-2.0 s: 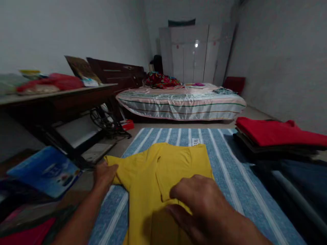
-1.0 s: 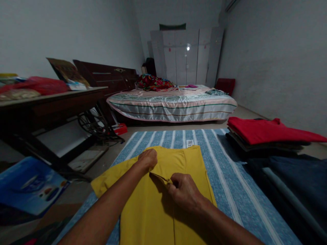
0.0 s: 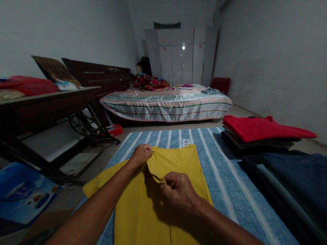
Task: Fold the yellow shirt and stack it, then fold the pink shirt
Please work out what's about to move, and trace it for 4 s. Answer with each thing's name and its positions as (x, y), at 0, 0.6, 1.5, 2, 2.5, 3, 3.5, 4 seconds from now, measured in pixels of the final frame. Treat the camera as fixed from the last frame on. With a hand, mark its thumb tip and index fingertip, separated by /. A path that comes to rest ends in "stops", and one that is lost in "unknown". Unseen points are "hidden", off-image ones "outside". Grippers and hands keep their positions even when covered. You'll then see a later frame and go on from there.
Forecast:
yellow shirt: (153, 191) (153, 191) (154, 184) (165, 182) (164, 202) (174, 198) (171, 197) (174, 194)
left hand: (150, 152)/(151, 155) (148, 155)/(149, 157) (155, 157)/(155, 157) (186, 154)/(188, 155) (191, 151)/(194, 151) (195, 152)/(197, 152) (191, 150)/(197, 146) (191, 150)/(189, 149)
right hand: (166, 188)/(170, 194) (163, 193)/(167, 199) (153, 213)/(157, 213) (164, 217)/(168, 217) (188, 197)/(185, 194) (188, 197)/(185, 192) (187, 197)/(185, 192) (188, 197)/(186, 194)

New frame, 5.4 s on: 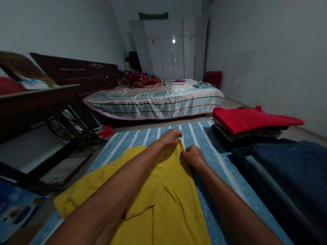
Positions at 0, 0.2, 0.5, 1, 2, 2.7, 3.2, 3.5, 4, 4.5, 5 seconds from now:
yellow shirt: (156, 192) (155, 192) (155, 193) (145, 194) (143, 204) (150, 207) (151, 205) (154, 207) (155, 209) (156, 207) (157, 204)
left hand: (176, 140)/(181, 139) (176, 140)/(180, 139) (174, 143)/(178, 140) (145, 161)/(145, 159) (173, 148)/(171, 149) (166, 166)/(162, 165) (168, 160)/(165, 161) (177, 162)/(173, 165) (178, 163)/(175, 161) (175, 142)/(185, 152) (176, 140)/(184, 144)
right hand: (184, 153)/(184, 156) (184, 153)/(183, 157) (185, 155)/(184, 157) (187, 154)/(188, 153) (180, 146)/(179, 149) (169, 153)/(172, 153) (179, 155)/(179, 155) (185, 155)/(185, 149) (179, 157)/(182, 162) (178, 153)/(182, 156) (176, 153)/(180, 159)

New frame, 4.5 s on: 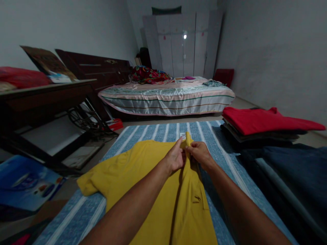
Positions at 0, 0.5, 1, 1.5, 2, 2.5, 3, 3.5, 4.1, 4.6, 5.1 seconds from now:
yellow shirt: (163, 196) (164, 193) (164, 198) (163, 197) (163, 197) (162, 196) (163, 198) (162, 199) (162, 202) (161, 209) (157, 198)
left hand: (183, 138)/(192, 149) (185, 136)/(192, 141) (184, 141)/(197, 152) (183, 139)/(196, 147) (184, 139)/(199, 149) (185, 139)/(199, 148) (186, 141)/(199, 148) (186, 142)/(201, 153) (185, 145)/(204, 159) (188, 150)/(204, 165) (223, 244)/(215, 213)
right hand: (186, 148)/(190, 152) (184, 148)/(188, 154) (185, 145)/(190, 151) (184, 147)/(189, 153) (185, 145)/(190, 151) (186, 144)/(191, 151) (187, 145)/(191, 151) (187, 145)/(191, 151) (186, 144)/(191, 150) (187, 144)/(192, 150) (201, 147)/(203, 149)

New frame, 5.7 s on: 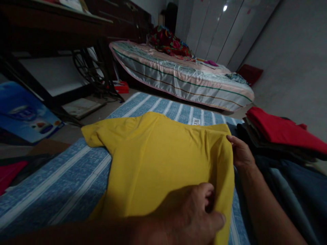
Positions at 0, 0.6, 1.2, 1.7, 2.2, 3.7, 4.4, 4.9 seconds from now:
yellow shirt: (162, 174) (161, 160) (167, 182) (169, 177) (166, 175) (163, 165) (161, 166) (160, 170)
left hand: (223, 221)/(220, 200) (215, 156)/(213, 158) (207, 124)/(209, 138) (206, 116)/(207, 126) (201, 127)/(200, 122) (188, 137)/(189, 130) (188, 134)/(189, 128) (190, 134)/(193, 128)
right hand: (226, 138)/(225, 138) (215, 130)/(222, 137) (216, 130)/(215, 131) (210, 131)/(209, 130) (193, 134)/(192, 131) (198, 133)/(198, 131) (197, 124)/(198, 121) (200, 123)/(200, 119)

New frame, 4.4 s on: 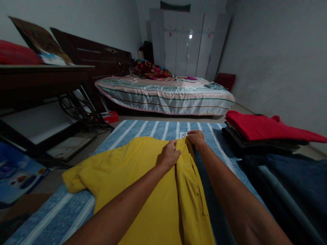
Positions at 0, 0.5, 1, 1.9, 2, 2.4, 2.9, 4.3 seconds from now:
yellow shirt: (158, 194) (157, 199) (162, 205) (146, 198) (147, 201) (148, 198) (160, 221) (152, 220)
left hand: (179, 152)/(179, 145) (180, 151)/(182, 145) (193, 157)/(195, 156) (197, 191)/(193, 185) (201, 197)/(194, 189) (196, 193)/(194, 181) (165, 182)/(166, 186) (165, 176)/(155, 163)
right hand: (187, 138)/(187, 135) (189, 137)/(188, 133) (194, 140)/(191, 135) (199, 186)/(189, 178) (199, 182)/(190, 175) (200, 176)/(193, 164) (202, 175)/(199, 162) (198, 176)/(196, 180)

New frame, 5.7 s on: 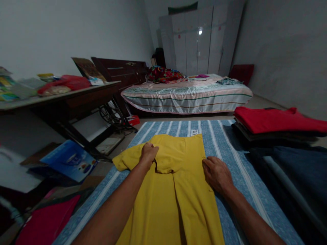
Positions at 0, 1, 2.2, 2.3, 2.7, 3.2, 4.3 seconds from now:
yellow shirt: (163, 184) (166, 189) (171, 235) (171, 235) (172, 232) (177, 212) outside
left hand: (158, 148)/(157, 148) (164, 163)/(163, 159) (180, 205)/(176, 205) (181, 206)/(177, 206) (180, 206)/(177, 208) (181, 177)/(179, 178) (176, 203)/(175, 188)
right hand: (205, 165)/(204, 169) (206, 164)/(204, 168) (204, 177)/(205, 176) (204, 181)/(204, 179) (197, 192)/(198, 185) (193, 181)/(197, 168) (181, 231)/(185, 204)

